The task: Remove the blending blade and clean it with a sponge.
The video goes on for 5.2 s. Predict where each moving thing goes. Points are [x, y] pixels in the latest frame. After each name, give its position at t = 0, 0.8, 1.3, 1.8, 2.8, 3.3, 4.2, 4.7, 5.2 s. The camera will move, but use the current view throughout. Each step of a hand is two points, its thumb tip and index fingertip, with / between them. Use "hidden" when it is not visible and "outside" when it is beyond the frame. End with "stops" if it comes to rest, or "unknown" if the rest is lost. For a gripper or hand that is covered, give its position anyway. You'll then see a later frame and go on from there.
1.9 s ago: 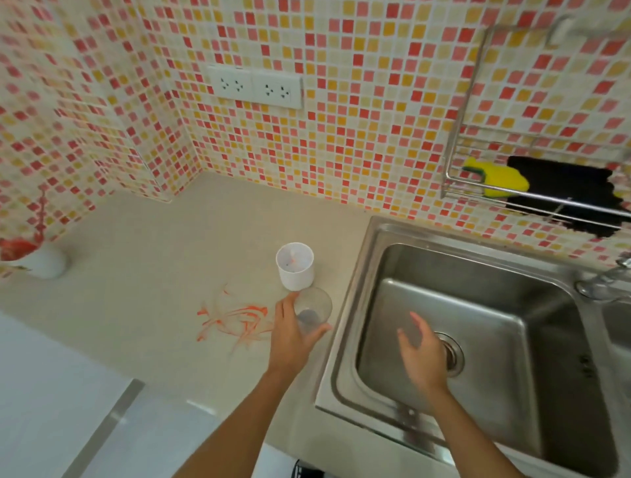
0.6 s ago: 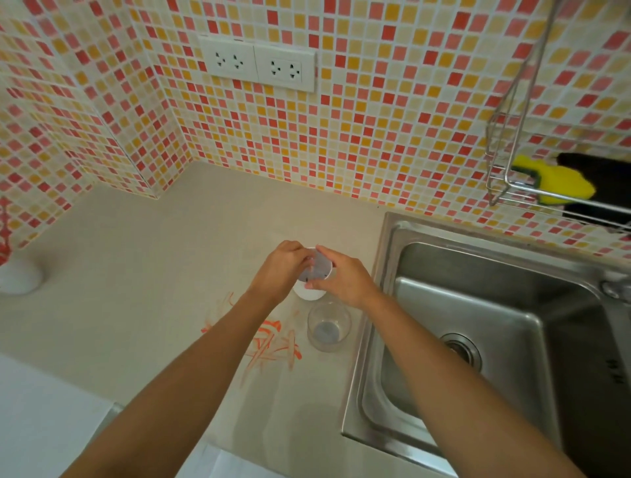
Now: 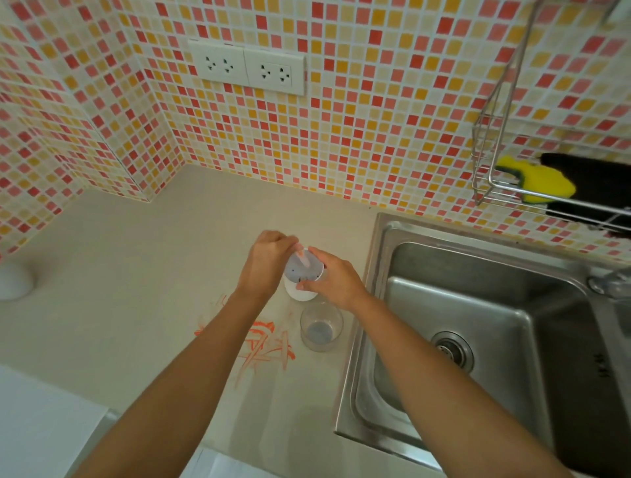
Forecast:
small white stick-shaped blade: [302, 256] [445, 234] [504, 242] [515, 245] [545, 278] [543, 276] [559, 273] [573, 272] [566, 273]
yellow and green sponge: [539, 181] [539, 181] [526, 166] outside [564, 271] [561, 282] [565, 267] [577, 265] [582, 269]
left hand: [289, 265]/[292, 258] [427, 221]/[429, 210] [481, 235]/[490, 233] [490, 247]/[500, 248] [543, 275]/[551, 277] [543, 273]/[558, 284] [564, 272]/[558, 265] [571, 270]/[559, 259] [561, 267]/[556, 269]
right hand: [294, 287]/[310, 248] [531, 215]/[527, 195] [519, 171]/[522, 150] outside [559, 286]/[558, 255] [551, 301]/[560, 268] [574, 288]/[577, 264] [591, 283]/[589, 255] [575, 291]/[584, 261]

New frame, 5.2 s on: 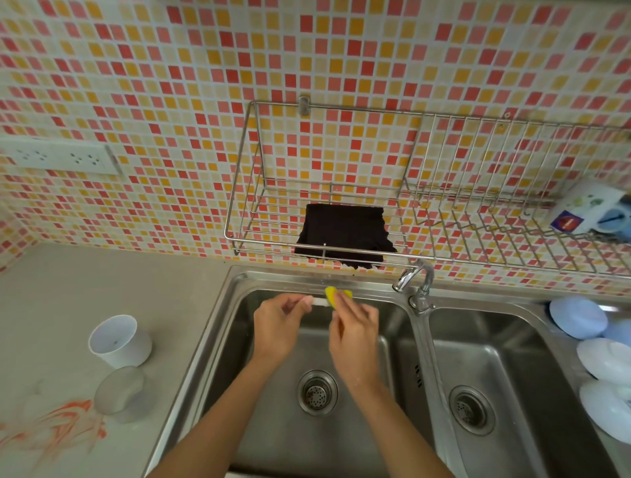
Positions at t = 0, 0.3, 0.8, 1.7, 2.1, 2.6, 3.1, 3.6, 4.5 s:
small white stick-shaped blade: [320, 302] [323, 307] [316, 311] [313, 323] [313, 331] [317, 319] [320, 332] [340, 322] [363, 316]
yellow and green sponge: [337, 296] [334, 298] [326, 306] [333, 315] [331, 322] [327, 316] [341, 322] [365, 321] [378, 310]
left hand: [310, 298]/[311, 299] [314, 300]/[314, 311] [312, 317]/[315, 309] [302, 317]/[305, 322] [298, 316]/[305, 335] [312, 317]/[312, 314] [310, 325]/[309, 338] [324, 307]/[335, 328] [355, 309]/[356, 315]
right hand: [333, 316]/[332, 289] [333, 314]/[330, 297] [328, 316]/[324, 301] [328, 333]/[327, 310] [326, 339]/[325, 322] [325, 323]/[322, 303] [339, 342]/[338, 317] [361, 343]/[358, 318] [377, 327]/[374, 303]

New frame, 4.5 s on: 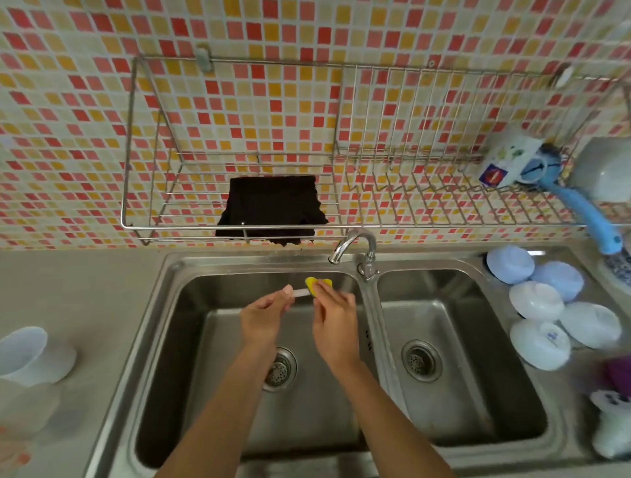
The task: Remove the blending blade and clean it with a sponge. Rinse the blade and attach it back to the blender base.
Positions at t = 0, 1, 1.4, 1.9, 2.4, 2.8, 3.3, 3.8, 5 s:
small white stick-shaped blade: [301, 293] [324, 284] [326, 284] [338, 284] [338, 283] [338, 284] [294, 300] [268, 306] [268, 293]
yellow and green sponge: [317, 285] [377, 281] [363, 284] [371, 287] [377, 294] [377, 294] [340, 315] [329, 302] [372, 287]
left hand: [292, 287]/[293, 294] [311, 278]/[310, 277] [322, 282]/[320, 273] [340, 278]/[337, 270] [338, 273]/[332, 268] [331, 267]/[329, 265] [283, 294]/[281, 286] [253, 304]/[250, 296] [255, 294]/[252, 289]
right hand: [317, 302]/[312, 278] [377, 286]/[383, 274] [362, 289]/[368, 268] [372, 294]/[374, 268] [379, 299]/[384, 279] [378, 300]/[385, 280] [333, 300]/[327, 288] [318, 287]/[310, 291] [369, 267]/[364, 268]

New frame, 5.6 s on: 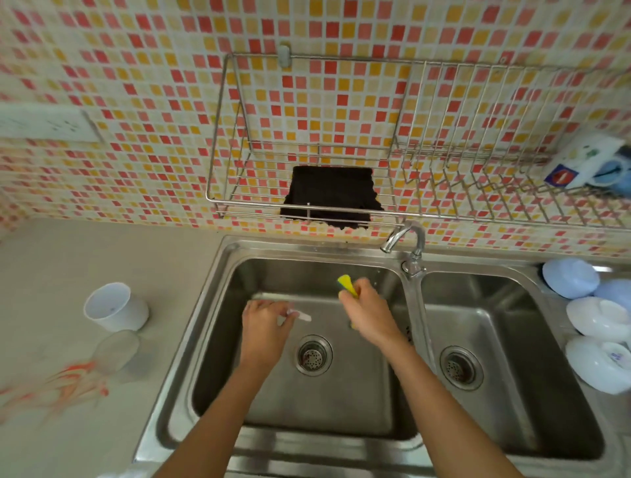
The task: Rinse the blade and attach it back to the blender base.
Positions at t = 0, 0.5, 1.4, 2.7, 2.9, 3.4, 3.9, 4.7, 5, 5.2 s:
white cylindrical blender base: [116, 306] [116, 306] [116, 306] [116, 307] [116, 308] [138, 294] [168, 313] [116, 314] [116, 314] [125, 316]
clear plastic cup: [118, 354] [118, 354] [118, 354] [118, 354] [118, 354] [118, 354] [118, 354] [115, 339] [104, 337] [112, 339]
small white stick-shaped blade: [300, 315] [239, 274] [99, 305] [100, 305] [100, 307] hidden hidden hidden hidden hidden
yellow and green sponge: [348, 286] [265, 175] [265, 187] stops
left hand: [294, 314]/[294, 310] [232, 269]/[233, 264] [92, 296]/[100, 290] [86, 292]/[98, 288] [92, 290]/[104, 285] [64, 337]/[77, 292] [123, 378]/[112, 342] [138, 344]/[124, 314] [130, 337]/[121, 304] [139, 340]/[128, 305]
right hand: [341, 293]/[347, 299] [258, 167]/[267, 170] [131, 312]/[144, 283] [108, 321]/[117, 285] [106, 322]/[117, 285] [115, 302]/[145, 273] [151, 306]/[173, 294] [95, 330]/[96, 284] [81, 326]/[116, 269] [94, 327]/[124, 294]

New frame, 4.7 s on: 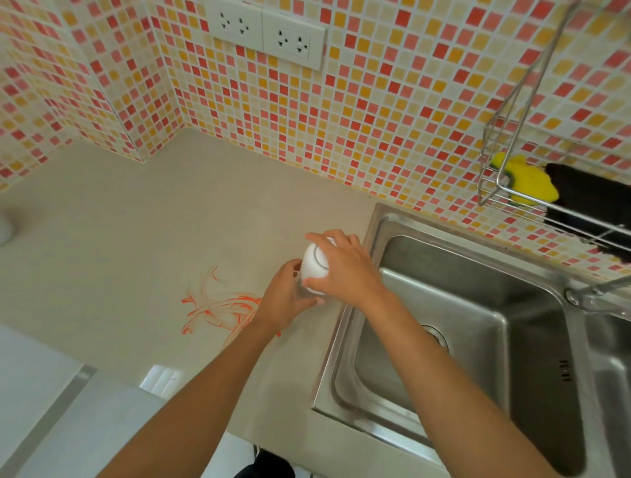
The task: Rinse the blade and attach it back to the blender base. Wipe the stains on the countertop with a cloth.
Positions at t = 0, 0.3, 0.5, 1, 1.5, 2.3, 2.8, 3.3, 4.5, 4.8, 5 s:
white cylindrical blender base: [315, 266] [318, 266] [321, 269] [321, 270] [321, 273] [321, 273] [321, 273] [321, 273] [327, 267] [285, 212] [236, 203]
black cloth: [590, 208] [590, 208] [590, 208] [590, 208] [590, 208] [586, 211] [562, 201] [603, 177] [323, 335] [315, 292] [328, 269]
left hand: [327, 301]/[306, 264] [333, 295]/[311, 254] [330, 298]/[317, 257] [326, 299]/[313, 261] [284, 284]/[270, 239] [552, 211]/[541, 161] [565, 216]/[551, 159] [537, 242]/[530, 176] [329, 299]/[325, 249] [299, 243]/[276, 196] [253, 235]/[233, 184]
right hand: [305, 278]/[308, 232] [298, 272]/[327, 221] [305, 275]/[325, 248] [303, 275]/[325, 251] [359, 264]/[374, 241] [556, 180]/[591, 174] [611, 178]/[605, 176] outside [304, 340]/[316, 314] [293, 291]/[301, 267] [309, 266]/[321, 248]

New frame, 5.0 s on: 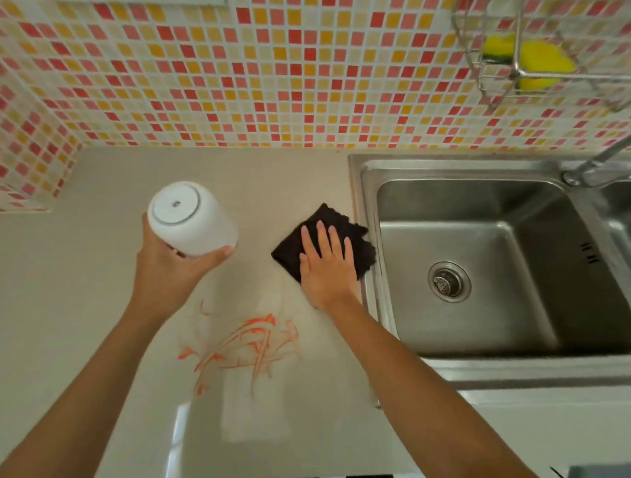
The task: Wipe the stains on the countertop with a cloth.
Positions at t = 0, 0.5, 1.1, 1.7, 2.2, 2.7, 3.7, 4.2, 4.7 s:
white cylindrical blender base: [192, 220] [160, 258] [111, 261] [85, 264] [79, 274] [52, 279] [39, 265] [67, 238] [64, 226]
black cloth: [324, 247] [314, 238] [279, 253] [255, 269] [241, 251] [236, 233] [280, 219] [277, 193] [179, 369]
left hand: [233, 251]/[178, 196] [200, 284]/[142, 237] [153, 285]/[87, 246] [131, 281]/[65, 248] [125, 290]/[62, 258] [103, 293]/[36, 261] [91, 278]/[26, 245] [116, 254]/[56, 220] [112, 245]/[45, 211]
right hand: [307, 255]/[311, 229] [283, 242]/[288, 217] [234, 260]/[245, 232] [205, 281]/[220, 250] [179, 267]/[199, 236] [174, 253]/[193, 223] [230, 224]/[246, 204] [225, 197]/[241, 177] [117, 406]/[123, 363]

